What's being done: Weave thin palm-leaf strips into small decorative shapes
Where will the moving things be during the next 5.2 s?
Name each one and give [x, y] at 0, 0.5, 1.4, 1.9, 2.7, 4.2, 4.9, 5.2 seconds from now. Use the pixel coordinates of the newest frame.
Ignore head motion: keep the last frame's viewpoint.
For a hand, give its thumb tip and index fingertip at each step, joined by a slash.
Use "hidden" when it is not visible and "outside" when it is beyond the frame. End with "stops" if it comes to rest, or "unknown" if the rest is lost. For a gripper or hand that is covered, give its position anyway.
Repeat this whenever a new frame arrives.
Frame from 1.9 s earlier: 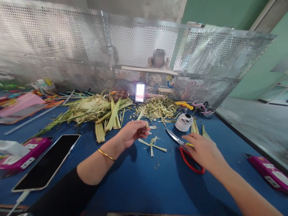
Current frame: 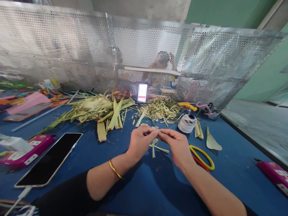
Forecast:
woven palm-leaf strip figure: [153, 146] [154, 146] [156, 129] [156, 133] [158, 133] [157, 133] [160, 138] [160, 137]
left hand: [158, 132]/[159, 137] [155, 144]/[153, 145] [154, 130]/[156, 129] [159, 129]/[160, 130] [161, 132]/[161, 131] [159, 131]/[159, 132] [163, 140]/[162, 143] [161, 138]/[161, 140]
right hand: [158, 134]/[158, 131] [168, 127]/[168, 126] [164, 134]/[161, 136] [163, 137]/[161, 139] [163, 133]/[161, 134] [165, 135]/[157, 135] [160, 137]/[158, 137] [161, 134]/[162, 138]

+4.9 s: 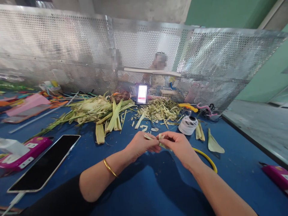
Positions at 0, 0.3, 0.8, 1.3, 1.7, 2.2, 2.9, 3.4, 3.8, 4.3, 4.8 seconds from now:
left hand: [163, 142]/[162, 146] [161, 140]/[161, 143] [166, 140]/[160, 137] [163, 137]/[158, 135] [162, 140]/[160, 138] [163, 139]/[161, 141] [161, 139]/[160, 140] [160, 140]/[159, 143] [160, 142]/[159, 146] stops
right hand: [159, 139]/[158, 140] [160, 136]/[161, 140] [162, 133]/[162, 137] [160, 134]/[161, 138] [161, 138]/[158, 136] [163, 136]/[160, 139] [161, 136]/[160, 138] [162, 138]/[159, 142] [161, 140]/[165, 147] [164, 138]/[156, 139] [160, 139]/[163, 146]

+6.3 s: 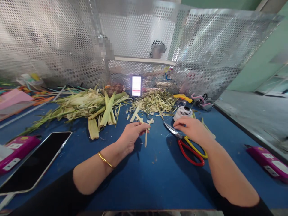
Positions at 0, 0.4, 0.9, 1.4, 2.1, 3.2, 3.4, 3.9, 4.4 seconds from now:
woven palm-leaf strip figure: [147, 127] [148, 129] [149, 129] [148, 130] [149, 130] [154, 136] [154, 136] [151, 131] [151, 135]
thin white thread: hidden hidden hidden [156, 140] [154, 138] [156, 153] [156, 153] [159, 145] [155, 135]
left hand: [151, 126]/[150, 129] [153, 128]/[151, 130] [154, 128]/[153, 130] [153, 127]/[151, 129] [153, 128]/[153, 131] [158, 134]/[159, 135] [159, 135]/[159, 135] [155, 129]/[153, 132] [155, 134]/[153, 139]
right hand: [177, 125]/[174, 128] [181, 132]/[181, 135] [176, 122]/[178, 126] [166, 135]/[166, 135] [158, 130]/[160, 135] [160, 127]/[158, 127] [159, 129]/[156, 128] [157, 132]/[157, 133] [159, 133]/[158, 137]

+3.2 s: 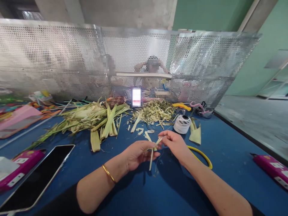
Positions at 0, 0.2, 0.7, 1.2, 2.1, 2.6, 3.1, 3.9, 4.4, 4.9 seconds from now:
woven palm-leaf strip figure: [154, 146] [154, 146] [151, 142] [152, 146] [149, 139] [159, 152] [151, 138] [153, 142] [157, 143] [152, 137]
thin white thread: [157, 165] [157, 165] [160, 156] [156, 145] [152, 144] [159, 145] [154, 142] hidden hidden hidden
left hand: [158, 145]/[160, 145] [159, 145]/[160, 145] [155, 139]/[153, 143] [156, 144]/[153, 150] [151, 139]/[149, 146] [162, 155]/[161, 158] [152, 140]/[151, 145] [153, 145]/[152, 151] [159, 146]/[159, 146] [153, 139]/[152, 142]
right hand: [160, 138]/[158, 137] [159, 139]/[157, 138] [157, 142]/[157, 143] [159, 143]/[158, 147] [155, 146]/[155, 151] [159, 141]/[160, 144] [157, 144]/[155, 148] [158, 146]/[157, 151] [157, 142]/[158, 145] [160, 143]/[159, 147]

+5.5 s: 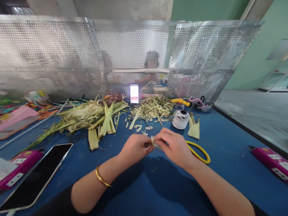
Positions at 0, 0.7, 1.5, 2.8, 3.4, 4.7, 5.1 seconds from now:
woven palm-leaf strip figure: [153, 142] [148, 134] [148, 133] hidden [152, 139] [146, 159] [145, 158]
thin white thread: hidden [152, 139] [151, 138] hidden hidden [144, 153] [146, 152]
left hand: [153, 146]/[150, 152] [149, 136]/[147, 140] [148, 135]/[148, 137] unknown
right hand: [156, 140]/[155, 145] [154, 141]/[155, 143] [154, 142]/[154, 146] [158, 138]/[158, 141] [156, 141]/[155, 145] [153, 154]/[150, 157] [153, 154]/[151, 159]

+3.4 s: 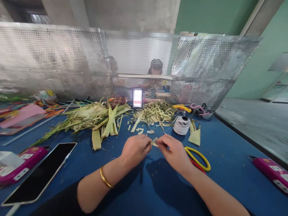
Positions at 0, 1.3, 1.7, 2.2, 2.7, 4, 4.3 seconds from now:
woven palm-leaf strip figure: [153, 143] [147, 162] [147, 161] [148, 162] stops
thin white thread: hidden [145, 156] [147, 155] [151, 155] stops
left hand: [148, 144]/[149, 146] [140, 154]/[142, 157] [143, 155]/[140, 159] [152, 153]/[150, 157] [152, 159]/[152, 158] [151, 152]/[149, 152] [152, 152]/[149, 152]
right hand: [158, 144]/[157, 148] [154, 158]/[151, 161] [154, 157]/[152, 162] [155, 155]/[154, 160] [151, 149]/[151, 152] [153, 147]/[154, 151] [154, 144]/[150, 143]

